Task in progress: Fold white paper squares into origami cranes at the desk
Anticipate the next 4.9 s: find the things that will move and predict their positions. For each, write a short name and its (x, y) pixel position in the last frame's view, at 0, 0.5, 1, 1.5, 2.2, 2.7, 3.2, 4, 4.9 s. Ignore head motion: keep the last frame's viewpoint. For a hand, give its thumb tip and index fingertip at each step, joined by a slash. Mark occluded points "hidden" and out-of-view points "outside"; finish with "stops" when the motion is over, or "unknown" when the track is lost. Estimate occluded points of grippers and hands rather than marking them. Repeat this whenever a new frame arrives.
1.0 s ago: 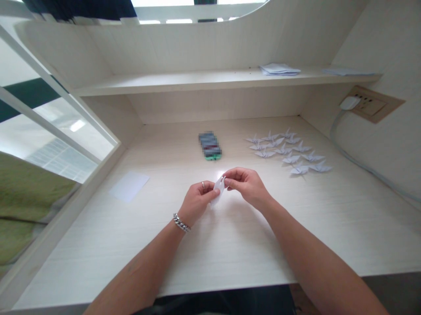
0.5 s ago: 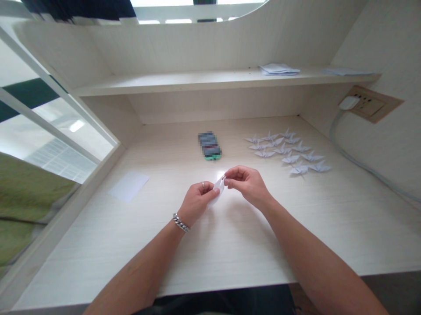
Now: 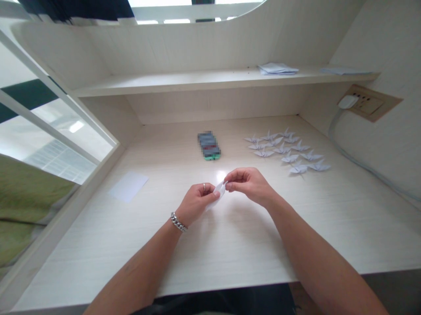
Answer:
white origami crane: (220, 190) (221, 191) (221, 191) (222, 189) (219, 187) (212, 189) (215, 178) (216, 185) (215, 186)
left hand: (223, 194)/(215, 200) (223, 196)/(216, 202) (224, 196)/(217, 202) (223, 195)/(216, 202) (222, 189)/(219, 199) (216, 185)/(207, 179) (214, 181)/(207, 178) (218, 190)/(216, 186) (217, 188)/(214, 186)
right hand: (226, 188)/(224, 183) (227, 189)/(226, 185) (228, 191)/(225, 186) (230, 173)/(230, 171) (218, 184)/(221, 181) (212, 191)/(217, 200) (216, 180)/(216, 185) (217, 188)/(218, 185) (216, 188)/(219, 185)

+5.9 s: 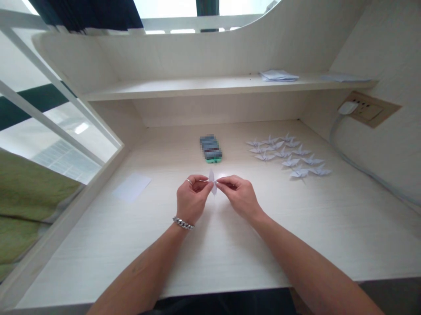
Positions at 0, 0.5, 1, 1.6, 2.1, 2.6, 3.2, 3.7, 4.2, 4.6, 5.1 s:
white origami crane: (212, 182) (218, 186) (218, 193) (219, 193) (219, 196) (218, 187) (218, 187) (216, 187) (213, 181) stops
left hand: (215, 184)/(208, 181) (218, 188)/(215, 185) (217, 190)/(214, 188) (220, 189)/(219, 190) (220, 192)/(218, 193) (220, 189)/(217, 189) (220, 190)/(218, 188) (215, 187)/(209, 180) stops

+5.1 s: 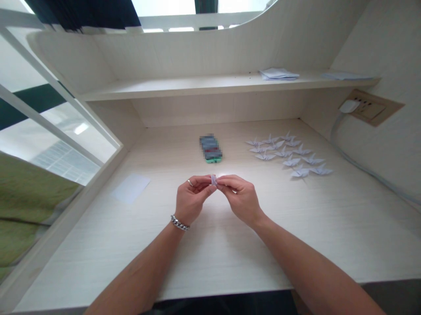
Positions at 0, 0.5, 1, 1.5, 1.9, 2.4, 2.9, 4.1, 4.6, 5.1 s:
white origami crane: (214, 181) (215, 183) (217, 184) (219, 189) (219, 188) (214, 190) (213, 189) (215, 190) stops
right hand: (218, 185)/(213, 184) (215, 186)/(218, 184) (217, 185)/(219, 178) (217, 185)/(219, 187) (217, 185)/(219, 187) (212, 193)/(216, 188) (215, 189)/(217, 188) (217, 190)/(221, 187) (221, 193)/(219, 193) (222, 190)/(219, 191)

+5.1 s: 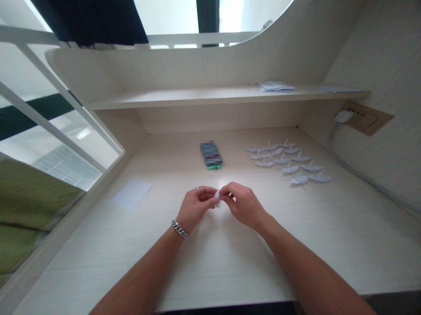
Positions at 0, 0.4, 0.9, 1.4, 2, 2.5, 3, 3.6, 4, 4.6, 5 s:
left hand: (222, 199)/(217, 193) (220, 198)/(214, 192) (217, 193)/(210, 187) (216, 193)/(209, 187) (218, 194)/(211, 191) (218, 194)/(207, 188) (221, 196)/(212, 187) (219, 195)/(213, 195) (218, 191)/(216, 193) (217, 192)/(212, 190) (217, 196)/(214, 196)
right hand: (223, 196)/(220, 197) (221, 197)/(220, 200) (219, 195)/(216, 197) (218, 193)/(218, 198) (217, 194)/(218, 198) (218, 191)/(217, 195) (221, 190)/(220, 196) (220, 189)/(220, 195) (222, 188)/(221, 194) (225, 185)/(224, 189) (224, 194)/(220, 193)

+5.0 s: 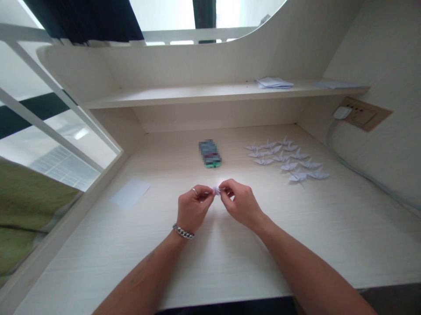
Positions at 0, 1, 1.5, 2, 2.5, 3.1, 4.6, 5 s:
left hand: (216, 194)/(213, 194) (216, 194)/(214, 193) (213, 189)/(213, 195) (218, 195)/(215, 202) (216, 191)/(215, 201) (213, 191)/(214, 203) (215, 190)/(211, 201) (200, 184)/(198, 197)
right hand: (223, 192)/(219, 191) (221, 193)/(220, 199) (222, 193)/(220, 199) (218, 198)/(221, 207) (221, 190)/(221, 199) (225, 191)/(225, 201) (229, 179)/(229, 190) (230, 181)/(234, 187)

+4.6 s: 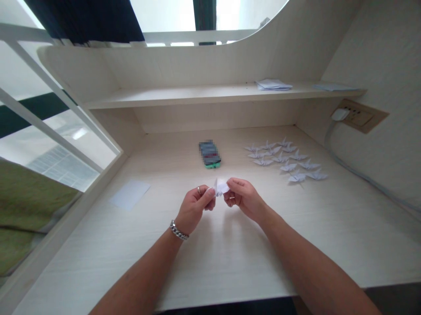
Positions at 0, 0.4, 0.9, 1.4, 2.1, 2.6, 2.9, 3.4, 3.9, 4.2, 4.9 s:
white origami crane: (219, 188) (221, 186) (221, 181) (221, 180) (263, 171) (263, 170) (262, 169) (269, 172) stops
white paper square: (130, 195) (130, 195) (130, 195) (130, 195) (130, 195) (130, 195) (130, 195) (130, 195) (131, 195) (172, 196) (227, 233)
left hand: (215, 190)/(211, 202) (200, 184)/(198, 198) (212, 188)/(210, 195) (217, 190)/(214, 198) (223, 198)/(218, 206) (223, 198)/(218, 206) (223, 199)/(219, 206) (183, 195)/(186, 196) (132, 199)/(119, 197) (168, 194)/(161, 197) (213, 229)/(206, 224)
right hand: (229, 179)/(229, 190) (230, 181)/(234, 188) (236, 172)/(238, 183) (226, 184)/(226, 185) (269, 170)/(267, 172) (270, 169)/(268, 172) (266, 171)/(269, 173) (241, 194)/(243, 196) (240, 195)/(240, 197) (220, 204)/(220, 204) (239, 225)/(238, 228)

